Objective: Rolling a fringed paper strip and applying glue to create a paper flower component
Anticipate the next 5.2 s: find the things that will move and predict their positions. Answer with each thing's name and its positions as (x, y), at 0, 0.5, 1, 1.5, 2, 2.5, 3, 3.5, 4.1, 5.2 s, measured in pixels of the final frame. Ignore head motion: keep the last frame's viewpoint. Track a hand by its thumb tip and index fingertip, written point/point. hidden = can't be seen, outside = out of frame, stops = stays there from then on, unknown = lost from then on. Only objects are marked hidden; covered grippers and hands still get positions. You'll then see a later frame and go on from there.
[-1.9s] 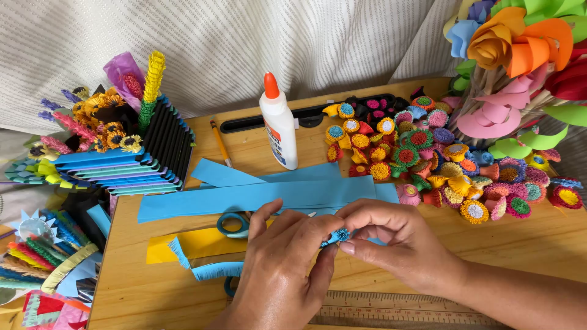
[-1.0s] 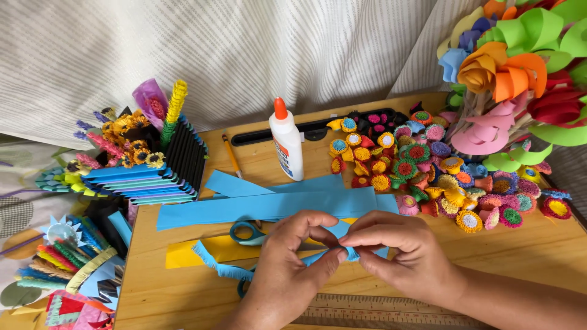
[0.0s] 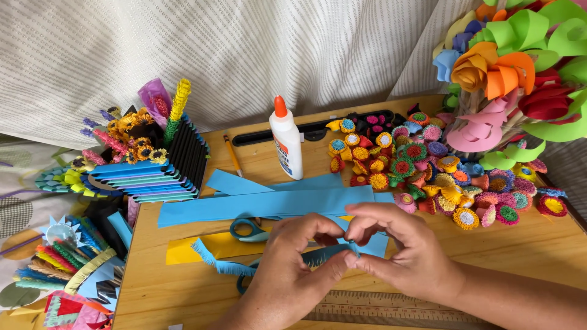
blue fringed paper strip: (338, 251) (326, 260) (323, 260) (329, 261) (328, 257) (326, 261) (319, 253) (326, 253) (328, 255) (349, 263)
left hand: (356, 254)/(345, 243) (352, 257)/(343, 254) (348, 255)/(339, 254) (355, 263)/(360, 259) (359, 260)/(349, 254) (360, 263)/(344, 250) (347, 249)/(340, 251) (355, 258)/(347, 254) (358, 258)/(347, 251) (347, 256)/(352, 256)
right hand: (351, 260)/(348, 210) (351, 266)/(347, 244) (348, 257)/(348, 247) (353, 281)/(353, 259) (353, 265)/(353, 244) (358, 256)/(349, 247) (351, 258)/(348, 246) (350, 268)/(351, 234) (354, 259)/(347, 248) (351, 270)/(341, 249)

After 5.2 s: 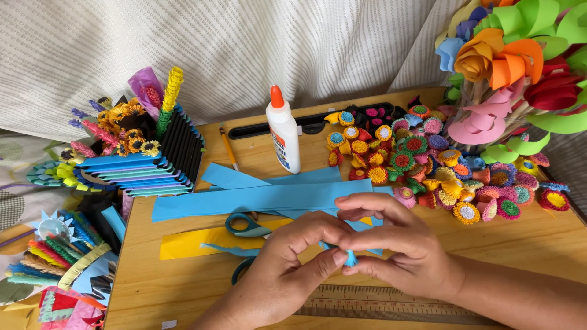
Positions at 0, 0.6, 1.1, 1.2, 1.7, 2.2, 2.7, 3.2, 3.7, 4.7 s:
blue fringed paper strip: (349, 259) (323, 247) (348, 248) (347, 249) (354, 264) (332, 249) (349, 252) (355, 263) (352, 258) (348, 249)
left hand: (348, 252)/(353, 252) (357, 254)/(345, 251) (345, 244)/(338, 241) (343, 243)/(338, 243) (351, 256)/(360, 253) (358, 259)/(344, 251) (347, 249)/(339, 248) (351, 254)/(345, 252) (357, 262)/(351, 248) (342, 248)/(335, 251)
right hand: (351, 266)/(342, 245) (350, 263)/(346, 249) (353, 248)/(345, 238) (352, 248)/(345, 239) (356, 268)/(347, 252) (351, 260)/(347, 245) (352, 250)/(346, 242) (363, 265)/(349, 251) (353, 274)/(349, 247) (352, 248)/(347, 239)

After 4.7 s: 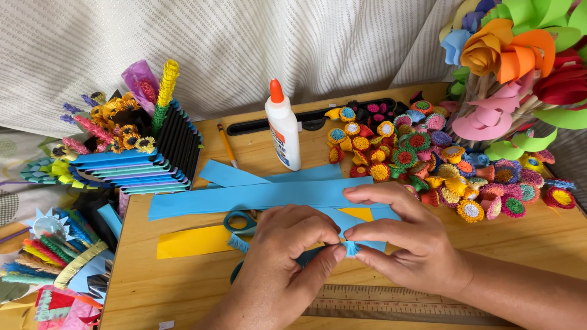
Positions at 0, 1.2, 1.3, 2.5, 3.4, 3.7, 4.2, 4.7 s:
blue fringed paper strip: (349, 248) (354, 264) (354, 266) (351, 249) (351, 254) (318, 257) (350, 248) (351, 257)
left hand: (343, 247)/(336, 250) (349, 256)/(349, 249) (349, 258)/(355, 251) (345, 246)/(339, 247) (351, 250)/(345, 247) (362, 254)/(342, 255) (345, 245)/(335, 245) (348, 252)/(356, 244)
right hand: (353, 247)/(348, 238) (361, 266)/(348, 250) (356, 268)/(348, 251) (356, 248)/(348, 239) (353, 265)/(347, 232) (353, 262)/(345, 248) (352, 248)/(344, 237) (352, 270)/(345, 233)

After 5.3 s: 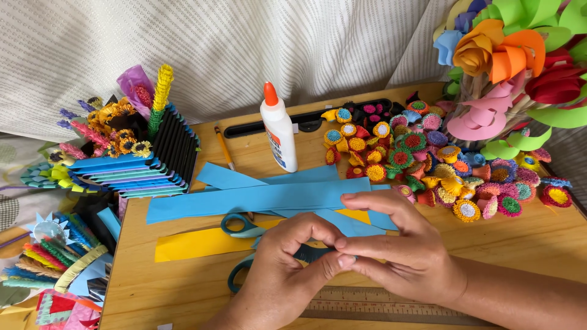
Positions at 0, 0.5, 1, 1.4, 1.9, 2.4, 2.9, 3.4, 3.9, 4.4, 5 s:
blue fringed paper strip: (314, 254) (346, 249) (349, 266) (312, 256) (347, 251) (350, 266) (314, 260) (346, 253) (347, 261) (348, 259) (314, 258)
left hand: (353, 252)/(342, 251) (339, 244)/(332, 249) (343, 260)/(349, 256) (353, 255)/(340, 254) (344, 246)/(334, 247) (347, 261)/(352, 254) (357, 262)/(339, 258) (343, 248)/(335, 248) (342, 252)/(338, 239) (345, 254)/(340, 250) (351, 252)/(336, 248)
right hand: (347, 259)/(341, 251) (341, 253)/(339, 240) (345, 277)/(342, 251) (347, 262)/(342, 245) (345, 253)/(341, 238) (352, 267)/(339, 250) (346, 266)/(338, 252) (343, 258)/(339, 243) (352, 267)/(343, 247) (347, 273)/(343, 246) (347, 256)/(340, 245)

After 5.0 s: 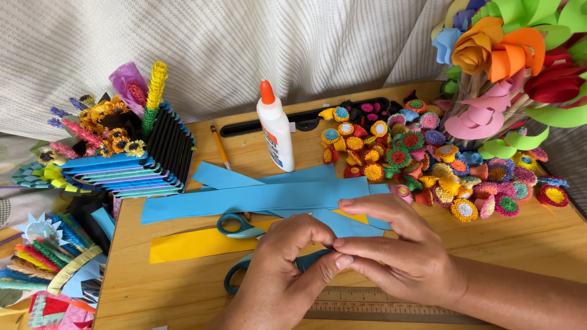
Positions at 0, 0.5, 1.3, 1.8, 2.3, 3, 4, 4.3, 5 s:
blue fringed paper strip: (312, 259) (344, 254) (312, 261) (343, 256) (348, 269) (307, 263) (346, 269) (348, 268) (341, 256)
left hand: (349, 254)/(335, 250) (339, 248)/(328, 251) (352, 263)/(334, 259) (342, 255)/(325, 254) (344, 266)/(347, 256) (353, 267)/(333, 266) (345, 264)/(344, 258) (348, 261)/(337, 258) (338, 252)/(325, 252)
right hand: (346, 258)/(338, 246) (351, 254)/(339, 242) (343, 269)/(337, 254) (346, 258)/(338, 245) (350, 276)/(340, 258) (346, 271)/(336, 258) (350, 270)/(338, 258) (344, 272)/(337, 256) (349, 256)/(340, 246)

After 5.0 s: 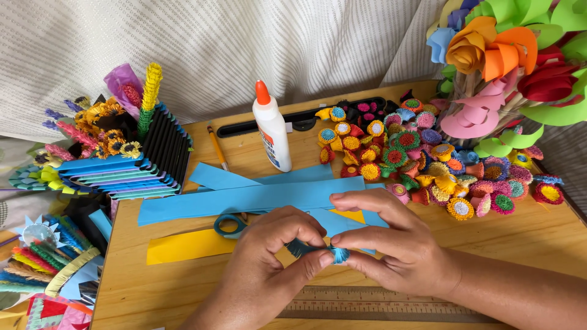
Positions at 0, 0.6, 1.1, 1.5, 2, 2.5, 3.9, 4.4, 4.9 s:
blue fringed paper strip: (338, 255) (338, 261) (339, 255) (337, 255) (340, 264) (343, 262) (339, 247) (325, 228) (330, 233)
left hand: (334, 251)/(321, 251) (332, 250)/(332, 250) (333, 250)/(326, 245) (328, 249)/(321, 247) (336, 255)/(338, 236) (343, 253)/(331, 254) (333, 241)/(336, 234) (323, 231)/(318, 228) (334, 238)/(326, 232)
right hand: (346, 255)/(337, 245) (350, 260)/(335, 249) (347, 255)/(336, 244) (343, 260)/(336, 246) (351, 265)/(336, 254) (343, 267)/(334, 249) (340, 260)/(334, 229) (337, 250)/(329, 226) (343, 239)/(342, 235)

